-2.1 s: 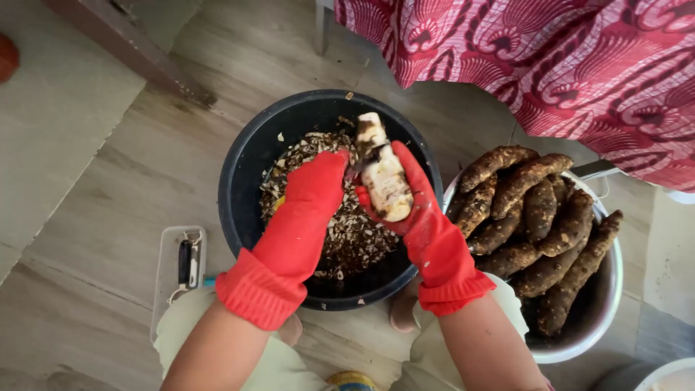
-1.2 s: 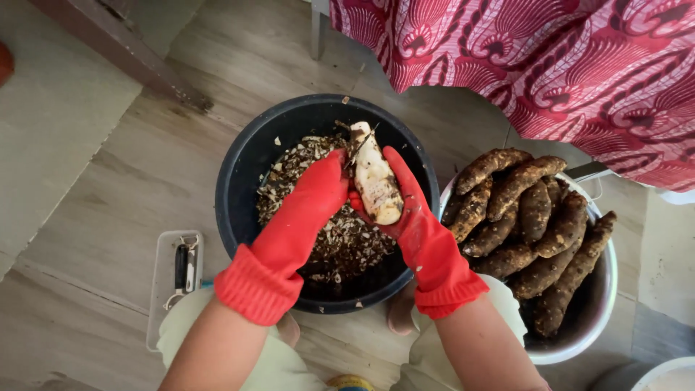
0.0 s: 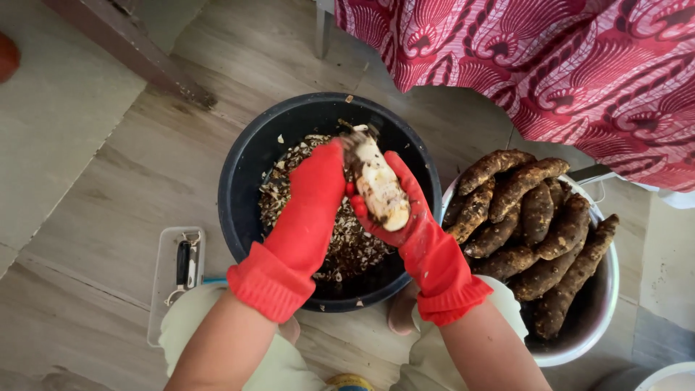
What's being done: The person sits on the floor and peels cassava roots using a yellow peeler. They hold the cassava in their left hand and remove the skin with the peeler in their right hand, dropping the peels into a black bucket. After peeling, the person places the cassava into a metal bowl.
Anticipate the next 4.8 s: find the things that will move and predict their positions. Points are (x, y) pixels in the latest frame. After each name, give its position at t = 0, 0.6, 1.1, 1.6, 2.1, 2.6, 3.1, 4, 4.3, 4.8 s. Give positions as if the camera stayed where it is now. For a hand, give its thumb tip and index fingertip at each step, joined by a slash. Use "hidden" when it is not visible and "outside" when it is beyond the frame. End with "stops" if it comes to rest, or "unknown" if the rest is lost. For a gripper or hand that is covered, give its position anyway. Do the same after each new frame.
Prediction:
partly peeled cassava root: (379, 181) (371, 190) (379, 190) (369, 196) (383, 199) (371, 220) (379, 208) (390, 193) (384, 187) (381, 192)
yellow-handled peeler: (347, 152) (343, 167) (344, 167) (338, 138) (346, 176) (332, 184) (338, 179) (345, 183) (360, 220) (357, 218)
left hand: (346, 163)/(344, 153) (331, 169)/(341, 153) (330, 180)/(335, 166) (351, 140)/(352, 158) (364, 177)/(352, 138) (354, 182)/(338, 160) (362, 179)/(343, 135) (374, 180)/(365, 157) (381, 234)/(356, 180) (368, 232)/(349, 189)
right hand: (395, 165)/(357, 176) (377, 164)/(371, 159) (394, 162)/(357, 181) (385, 177)/(357, 175) (388, 170)/(364, 185) (372, 190)/(351, 214) (386, 201)/(359, 191) (409, 171)/(364, 192) (406, 206)/(408, 166) (398, 199)/(393, 171)

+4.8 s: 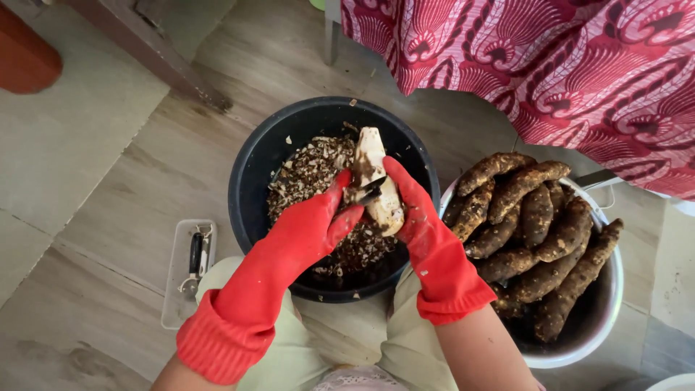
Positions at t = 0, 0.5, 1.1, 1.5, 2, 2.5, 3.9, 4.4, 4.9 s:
partly peeled cassava root: (379, 182) (375, 185) (380, 190) (396, 180) (387, 188) (375, 203) (379, 205) (392, 190) (379, 198)
yellow-handled peeler: (351, 200) (350, 187) (353, 179) (372, 193) (361, 184) (346, 158) (350, 157) (365, 206) (353, 169)
left hand: (359, 211)/(346, 176) (365, 196)/(352, 172) (365, 183)/(355, 161) (383, 205)/(366, 166) (373, 191)/(359, 174) (355, 161)/(348, 158) (356, 161)/(357, 146) (381, 220)/(365, 172) (375, 174)/(364, 157)
right hand: (394, 189)/(391, 164) (385, 161)/(357, 183) (386, 173)/(374, 172) (396, 175)/(396, 155) (389, 194)/(403, 159) (379, 195)/(379, 172) (382, 176)/(354, 195) (399, 206)/(408, 158) (379, 185)/(372, 170)

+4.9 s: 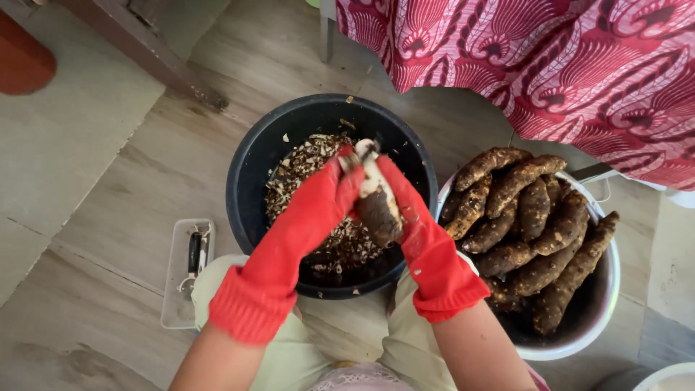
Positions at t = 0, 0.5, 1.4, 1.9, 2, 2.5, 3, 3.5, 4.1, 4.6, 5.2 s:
partly peeled cassava root: (377, 194) (376, 197) (373, 203) (386, 200) (380, 205) (372, 200) (373, 204) (382, 204) (382, 208) (390, 200) (390, 205)
yellow-handled peeler: (351, 165) (345, 160) (342, 167) (363, 185) (350, 173) (351, 183) (346, 184) (347, 182) (341, 166) (354, 184) (353, 179)
left hand: (372, 169)/(362, 153) (358, 159)/(350, 155) (356, 168)/(346, 167) (375, 195)/(355, 171) (361, 170)/(344, 167) (364, 194)/(342, 165) (361, 187)/(340, 153) (360, 186)/(357, 174) (347, 173)/(347, 169) (373, 184)/(363, 152) (366, 181)/(357, 152)
right hand: (377, 181)/(370, 167) (365, 172)/(360, 165) (357, 160)/(356, 161) (370, 202)/(382, 162) (370, 205)/(382, 165) (368, 209)/(379, 166) (359, 173)/(348, 169) (373, 159)/(351, 180) (387, 167)/(354, 196) (387, 173)/(357, 192) (389, 163)/(352, 191)

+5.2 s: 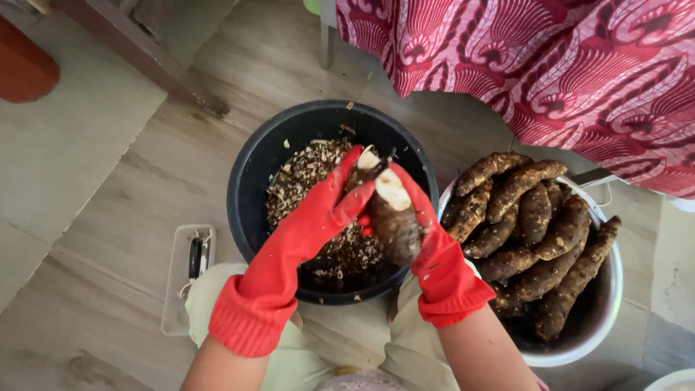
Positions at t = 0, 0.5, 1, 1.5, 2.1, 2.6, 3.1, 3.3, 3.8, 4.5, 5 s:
partly peeled cassava root: (392, 207) (391, 206) (387, 203) (382, 189) (385, 167) (387, 167) (392, 164) (396, 159) (395, 166) (390, 169) (390, 149)
yellow-handled peeler: (356, 181) (345, 173) (345, 162) (326, 183) (360, 182) (359, 180) (357, 164) (365, 175) (368, 161) (353, 149) (371, 169)
left hand: (369, 183)/(360, 155) (346, 165)/(354, 159) (356, 160)/(353, 149) (342, 155)/(340, 155) (373, 187)/(361, 160) (370, 184)/(362, 160) (364, 164)/(369, 145) (375, 182)/(372, 153) (383, 159)/(371, 151) (358, 153)/(361, 151) (382, 177)/(370, 146)
right hand: (391, 166)/(354, 193) (391, 168)/(361, 195) (388, 175)/(356, 198) (386, 162)/(374, 174) (370, 192)/(393, 140) (393, 174)/(401, 142) (395, 143)/(374, 152) (404, 144)/(396, 123) (408, 135)/(386, 149) (404, 143)/(388, 149) (406, 178)/(413, 128)

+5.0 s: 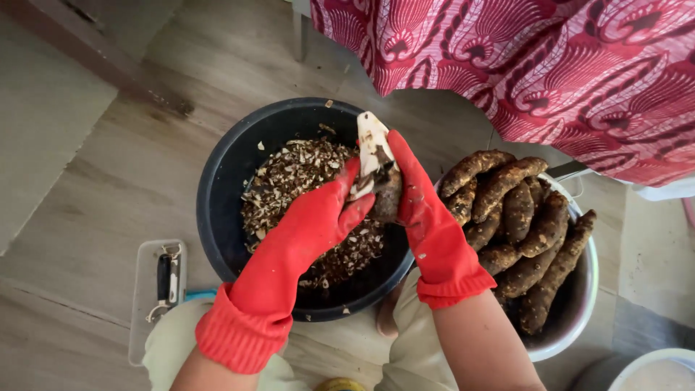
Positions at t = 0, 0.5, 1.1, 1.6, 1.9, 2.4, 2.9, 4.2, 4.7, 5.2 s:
partly peeled cassava root: (380, 166) (367, 181) (374, 175) (381, 165) (384, 165) (346, 198) (357, 187) (362, 192) (365, 190) (370, 192)
yellow-handled peeler: (359, 189) (347, 169) (353, 178) (333, 219) (329, 210) (297, 181) (331, 204) (333, 204) (322, 205) (334, 209)
left hand: (373, 199)/(356, 161) (352, 171)/(350, 148) (383, 177)/(368, 160) (339, 166)/(345, 169) (335, 166)/(341, 176) (318, 156)/(316, 144) (346, 213)/(330, 162) (362, 207)/(333, 157) (349, 208)/(329, 156) (360, 213)/(339, 167)
right hand: (399, 198)/(404, 143) (374, 137)/(372, 149) (380, 129)/(379, 136) (416, 126)/(393, 136) (440, 160)/(382, 133) (332, 217)/(330, 172) (334, 213)/(350, 152) (329, 217)/(353, 156) (340, 215)/(357, 157) (342, 219)/(357, 154)

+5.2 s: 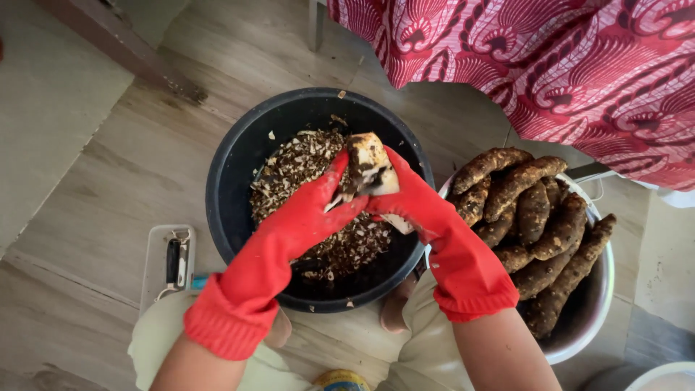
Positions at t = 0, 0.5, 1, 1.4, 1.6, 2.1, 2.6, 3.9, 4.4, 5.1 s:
partly peeled cassava root: (379, 180) (386, 172) (383, 170) (384, 165) (383, 165) (386, 164) (386, 155) (398, 153) (396, 158) (400, 164)
yellow-handled peeler: (342, 195) (330, 192) (343, 187) (326, 186) (325, 189) (343, 185) (340, 207) (363, 202) (330, 219) (385, 214)
left hand: (368, 200)/(349, 153) (357, 193)/(351, 159) (353, 193)/(355, 163) (347, 181)/(353, 169) (340, 190)/(349, 174) (349, 192)/(359, 169) (356, 165)/(363, 172) (370, 208)/(375, 179) (346, 232)/(368, 195) (381, 218)/(385, 191)
right hand: (349, 206)/(367, 141) (355, 195)/(377, 136) (353, 186)/(382, 131) (354, 189)/(380, 127) (345, 196)/(370, 125) (356, 189)/(383, 124) (363, 165)/(396, 124) (413, 122)/(377, 137) (393, 128)/(392, 112) (393, 132)/(397, 123)

